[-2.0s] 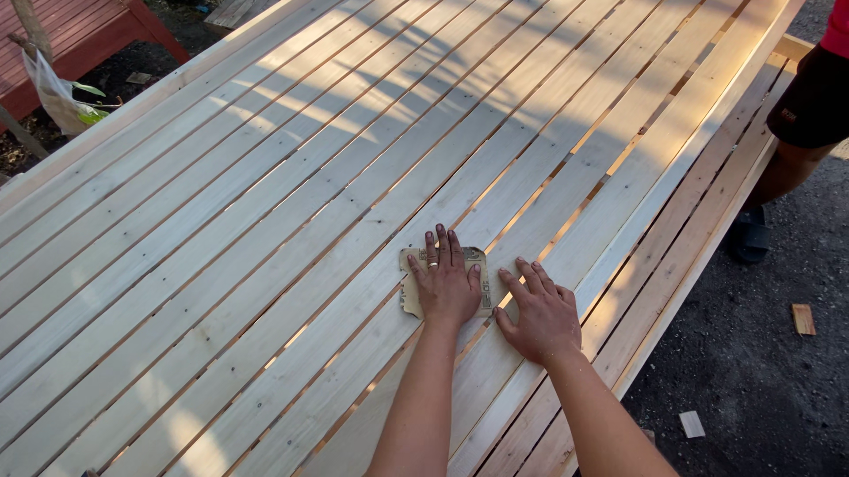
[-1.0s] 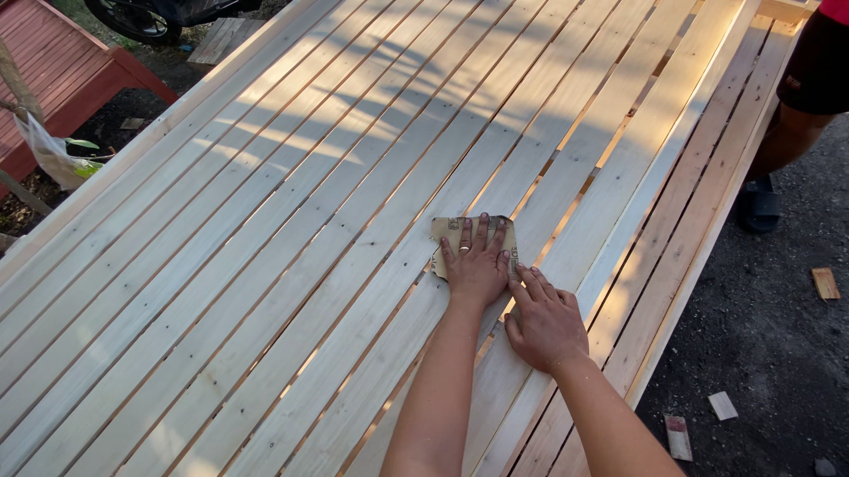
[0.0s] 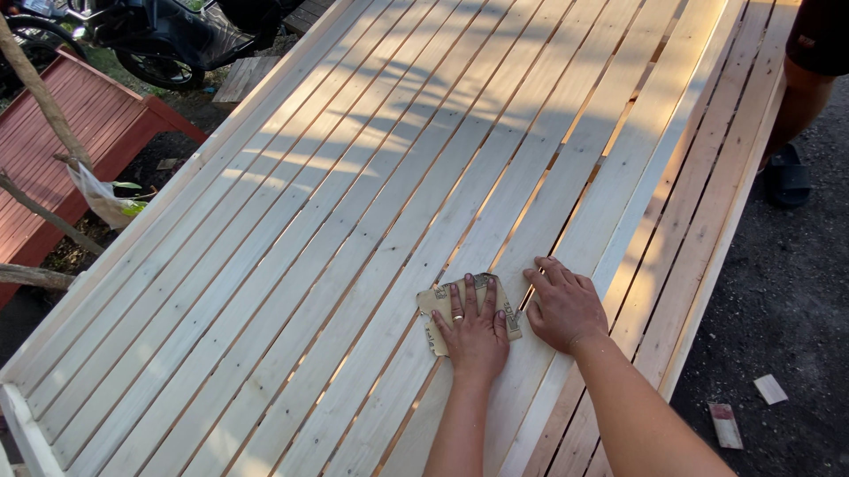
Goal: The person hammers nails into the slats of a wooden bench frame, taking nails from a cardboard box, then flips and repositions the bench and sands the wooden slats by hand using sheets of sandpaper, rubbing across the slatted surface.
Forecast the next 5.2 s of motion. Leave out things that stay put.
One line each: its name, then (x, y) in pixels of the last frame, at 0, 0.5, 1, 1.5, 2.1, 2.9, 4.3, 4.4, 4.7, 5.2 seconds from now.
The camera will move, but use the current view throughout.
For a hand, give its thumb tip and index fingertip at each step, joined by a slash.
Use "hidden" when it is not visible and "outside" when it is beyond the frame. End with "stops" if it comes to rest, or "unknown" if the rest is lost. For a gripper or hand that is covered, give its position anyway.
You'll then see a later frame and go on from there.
tan printed sandpaper sheet: (467, 314) (471, 248) (472, 327) (480, 246) (474, 288) (464, 320) (488, 228) (488, 232) (464, 312) (475, 263)
left hand: (501, 312)/(492, 280) (502, 243)/(494, 215) (506, 324)/(500, 291) (511, 243)/(505, 214) (507, 289)/(503, 259) (500, 327)/(494, 292) (525, 230)/(522, 203) (526, 233)/(523, 207) (501, 317)/(500, 287) (516, 266)/(513, 238)
right hand: (535, 304)/(530, 271) (536, 312)/(531, 279) (534, 315)/(526, 283) (539, 319)/(527, 280) (531, 319)/(528, 276) (536, 318)/(529, 282) (538, 324)/(536, 272) (540, 323)/(535, 270) (542, 313)/(527, 261) (543, 320)/(527, 267)

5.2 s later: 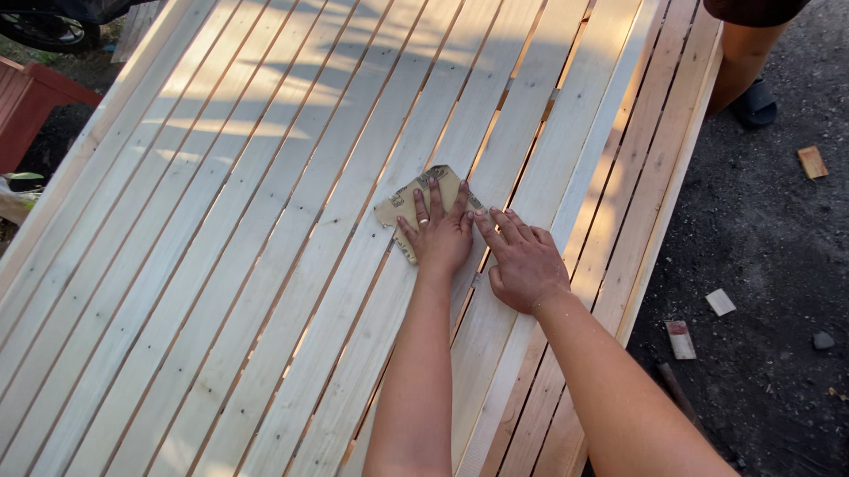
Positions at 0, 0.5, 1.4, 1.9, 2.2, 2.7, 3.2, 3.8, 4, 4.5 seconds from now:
tan printed sandpaper sheet: (428, 213) (426, 267) (439, 205) (421, 254) (435, 179) (411, 291) (394, 288) (309, 335) (355, 302) (346, 294)
left hand: (470, 213)/(465, 183) (465, 274)/(462, 242) (479, 208)/(477, 178) (461, 260)/(462, 229) (473, 180)/(471, 150) (451, 290)/(442, 257) (283, 473)/outside (283, 471)/outside (284, 470)/outside (279, 464)/outside
right hand: (501, 267)/(481, 214) (505, 253)/(487, 199) (506, 264)/(491, 207) (502, 263)/(487, 209) (504, 269)/(491, 213) (500, 240)/(487, 186) (433, 261)/(411, 214) (298, 363)/(273, 335) (359, 332)/(331, 302) (334, 321)/(312, 288)

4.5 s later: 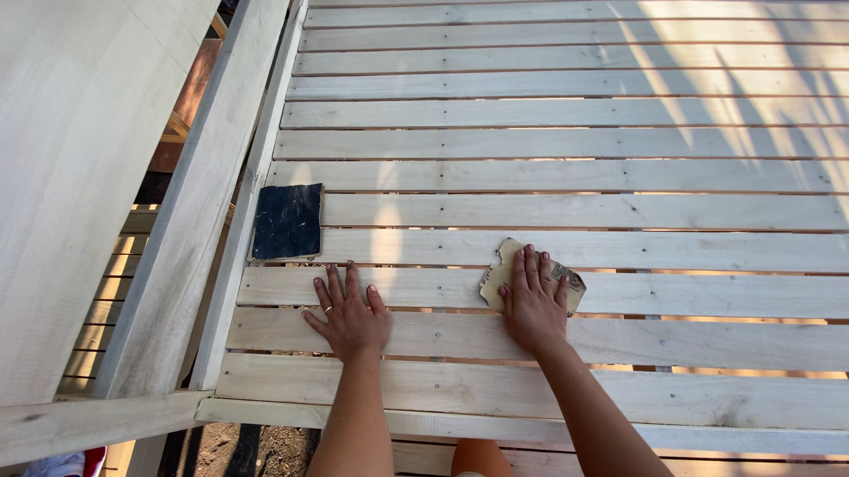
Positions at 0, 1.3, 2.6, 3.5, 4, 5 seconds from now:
tan printed sandpaper sheet: (532, 280) (516, 276) (527, 276) (515, 271) (515, 283) (516, 271)
left hand: (371, 287)/(347, 261) (370, 291)/(347, 265) (395, 285)/(377, 254) (391, 287)/(373, 255) (389, 289)/(371, 256) (395, 280)/(377, 247)
right hand: (502, 280)/(521, 246) (490, 281)/(503, 248) (487, 283)/(500, 241) (477, 273)/(492, 234) (474, 285)/(490, 245) (476, 273)/(480, 245)

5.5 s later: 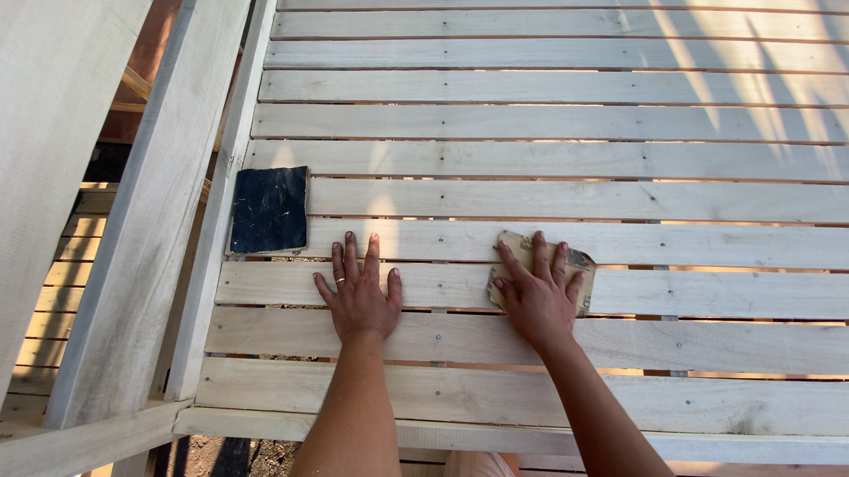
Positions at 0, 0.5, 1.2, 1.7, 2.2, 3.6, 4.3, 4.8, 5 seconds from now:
tan printed sandpaper sheet: (543, 273) (592, 279) (571, 275) (568, 269) (567, 276) (562, 295) (559, 302) (552, 283) (556, 298)
right hand: (496, 277)/(500, 244) (543, 283)/(558, 248) (503, 313)/(511, 276) (504, 256)/(527, 227) (520, 261)/(521, 256) (509, 293)/(500, 280) (507, 297)/(497, 283) (500, 286)/(495, 279) (500, 289)/(494, 280)

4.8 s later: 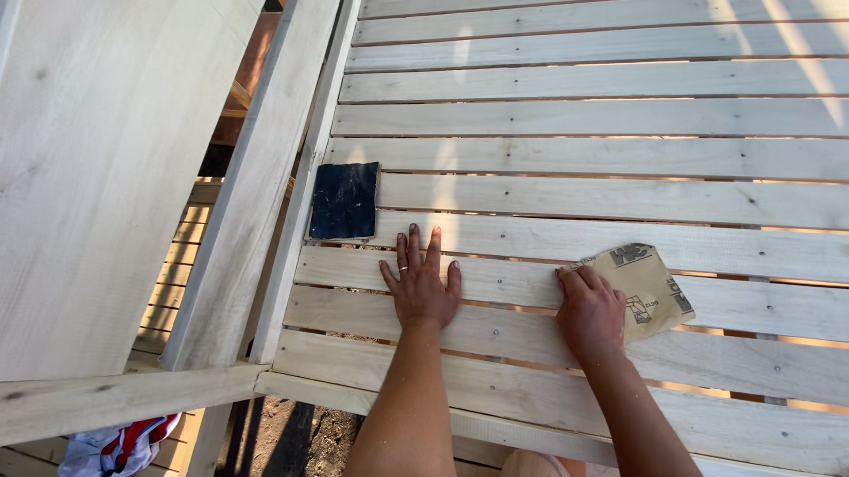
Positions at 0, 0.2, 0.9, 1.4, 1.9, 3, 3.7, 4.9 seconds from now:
tan printed sandpaper sheet: (629, 293) (633, 310) (635, 299) (633, 285) (638, 294) (620, 276) (634, 279) (635, 279)
right hand: (569, 292)/(562, 284) (568, 296)/(562, 285) (580, 303)/(568, 277) (581, 293)/(569, 274) (585, 300)/(570, 272) (564, 284)/(554, 264) (578, 284)/(565, 270) (581, 284)/(571, 265)

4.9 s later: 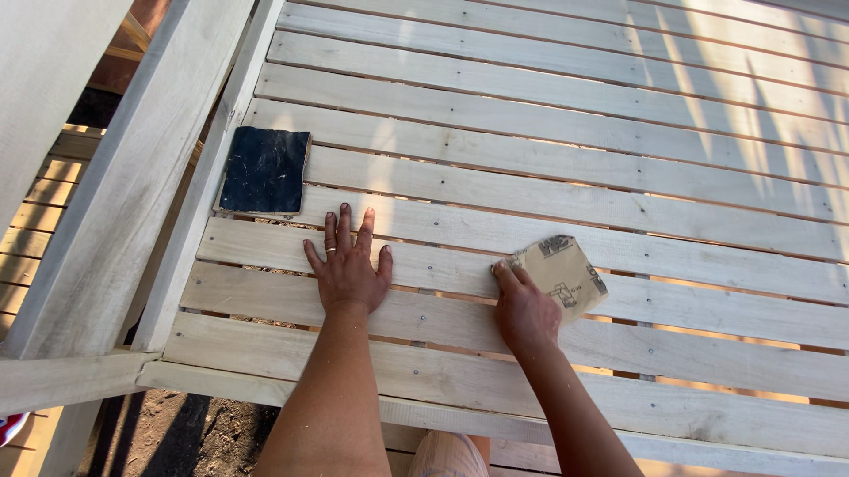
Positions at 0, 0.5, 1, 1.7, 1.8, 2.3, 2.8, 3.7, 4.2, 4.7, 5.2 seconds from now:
tan printed sandpaper sheet: (552, 281) (545, 282) (544, 273) (591, 291) (588, 294) (585, 278) (522, 304) (465, 268) (480, 281) (485, 273) (469, 260)
right hand: (507, 283)/(498, 265) (494, 281)/(487, 272) (498, 270)/(492, 263) (522, 293)/(552, 254) (510, 290)/(547, 250) (515, 281)/(547, 242) (456, 331)/(475, 281) (417, 307)/(426, 272) (425, 308)/(427, 276) (439, 295)/(434, 275) (433, 287)/(431, 280)

